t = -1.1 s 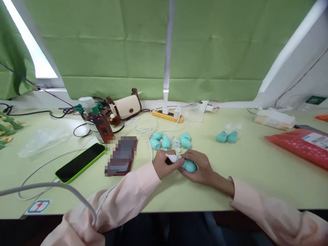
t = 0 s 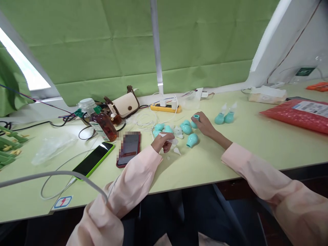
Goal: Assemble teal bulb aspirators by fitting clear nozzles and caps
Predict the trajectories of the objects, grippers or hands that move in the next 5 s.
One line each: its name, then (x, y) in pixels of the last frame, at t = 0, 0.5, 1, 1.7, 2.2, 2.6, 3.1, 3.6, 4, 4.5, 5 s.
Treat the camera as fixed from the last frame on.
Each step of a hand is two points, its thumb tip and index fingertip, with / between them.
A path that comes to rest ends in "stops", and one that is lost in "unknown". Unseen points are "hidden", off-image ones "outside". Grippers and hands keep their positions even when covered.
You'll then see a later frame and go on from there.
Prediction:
teal aspirator bulb: (195, 121) (200, 128) stops
clear aspirator nozzle: (168, 137) (175, 138) (170, 139) (171, 140) (171, 139) (169, 140) (170, 140) (171, 140) (171, 141) (170, 140) (170, 135)
left hand: (177, 134)/(169, 141) (180, 144)/(178, 138) (176, 139)/(174, 137) (172, 134)/(170, 144) (171, 133)/(167, 145) (169, 133)/(165, 142) (170, 133)/(168, 140) (169, 133)/(169, 139) (171, 135)/(170, 142) (168, 133)/(167, 140) (168, 133)/(169, 131)
right hand: (192, 118)/(194, 120) (192, 123)/(194, 120) (175, 141)/(172, 139) (175, 142)/(172, 142) (175, 140)/(175, 142) (178, 132)/(177, 134) (175, 139)/(174, 140) (176, 139)/(172, 135) (174, 142)/(173, 143) (176, 138)/(174, 139) (176, 136)/(175, 134)

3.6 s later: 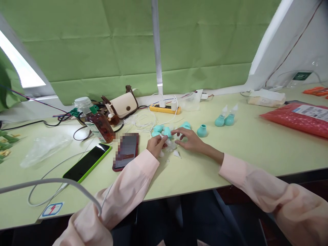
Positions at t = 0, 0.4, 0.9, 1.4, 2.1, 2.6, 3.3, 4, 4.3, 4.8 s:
teal aspirator bulb: (220, 121) (220, 121) (220, 121) (220, 121) (220, 121) (220, 121) (220, 121) (220, 121) (220, 121) (189, 118)
clear aspirator nozzle: (170, 142) (170, 143) (170, 142) (170, 137) (171, 142) (175, 138) (178, 137) stops
clear aspirator nozzle: (224, 113) (224, 113) (224, 113) (224, 113) (224, 113) (224, 113) (224, 113) (215, 113) (210, 113) (203, 114)
left hand: (169, 135)/(168, 142) (170, 137)/(169, 144) (168, 135)/(166, 143) (167, 135)/(169, 133) (172, 140)/(171, 146) (164, 131)/(166, 141) (167, 144)/(167, 140) (169, 144)/(169, 142) (169, 144)/(169, 143) (174, 143)/(170, 133)
right hand: (175, 142)/(171, 138) (174, 145)/(172, 146) (175, 141)/(173, 142) (176, 139)/(174, 136) (173, 148)/(172, 144) (175, 143)/(171, 140) (180, 139)/(176, 135) (212, 110)/(221, 97) (218, 115)/(218, 108) (200, 114)/(209, 106)

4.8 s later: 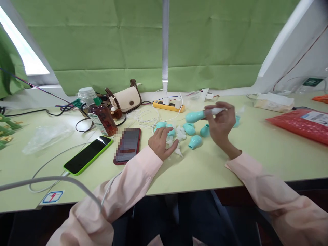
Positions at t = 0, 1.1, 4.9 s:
teal aspirator bulb: (194, 117) (172, 143) (166, 132)
clear aspirator nozzle: (209, 113) (180, 138) (174, 134)
left hand: (177, 141)/(173, 130) (180, 143)/(176, 137) (170, 139)/(169, 133)
right hand: (206, 112)/(216, 105) (177, 130)/(185, 134) (166, 135)/(167, 135)

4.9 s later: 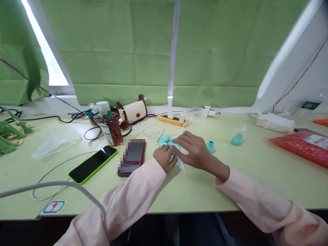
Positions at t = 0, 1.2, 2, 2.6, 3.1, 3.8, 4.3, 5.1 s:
clear aspirator nozzle: (180, 149) (186, 141) (183, 146) (177, 149) stops
left hand: (175, 153)/(174, 147) (176, 150)/(175, 149) (171, 150)/(174, 146) (174, 147)/(176, 144) (178, 150)/(180, 147) (178, 151)/(178, 152) (175, 149)/(175, 152) (177, 150)/(176, 153)
right hand: (173, 150)/(173, 149) (186, 134)/(193, 143) (185, 139)/(187, 151) (176, 144)/(179, 158) stops

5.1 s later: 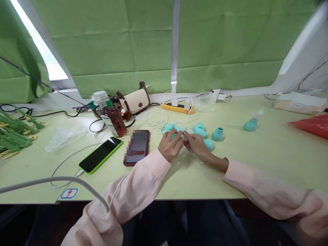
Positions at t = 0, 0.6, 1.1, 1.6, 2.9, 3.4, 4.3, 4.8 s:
teal aspirator bulb: (251, 125) (251, 125) (251, 125) (251, 125) (251, 125) (216, 111) (183, 179) (175, 166)
clear aspirator nozzle: (257, 116) (257, 116) (257, 116) (257, 116) (257, 116) (233, 103) (193, 176) (184, 157)
translucent white nozzle cap: (261, 111) (261, 111) (261, 111) (261, 111) (261, 111) (244, 99) (197, 161) (192, 137)
left hand: (182, 138)/(181, 142) (187, 147)/(186, 145) (184, 144)/(183, 147) (184, 165)/(184, 164) (182, 161)/(184, 160) (186, 164)/(186, 157) (189, 169)/(187, 165) (183, 158)/(182, 156)
right hand: (182, 132)/(186, 145) (183, 131)/(190, 144) (181, 132)/(188, 146) (182, 139)/(194, 144) unknown

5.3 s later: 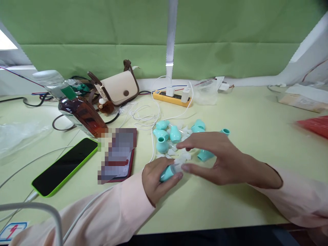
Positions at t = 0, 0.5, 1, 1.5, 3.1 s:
teal aspirator bulb: (167, 174) (169, 176) (172, 179) (178, 194) (171, 153)
clear aspirator nozzle: (180, 165) (182, 169) (182, 170) (186, 163) (191, 179)
left hand: (180, 174)/(177, 167) (181, 177)/(177, 172) (183, 181)/(182, 177) (190, 198)/(188, 187) (177, 151)/(169, 148)
right hand: (184, 167)/(178, 152) (174, 175)/(186, 173) (175, 171)/(191, 178) (179, 157)/(195, 172) (187, 180)/(195, 180)

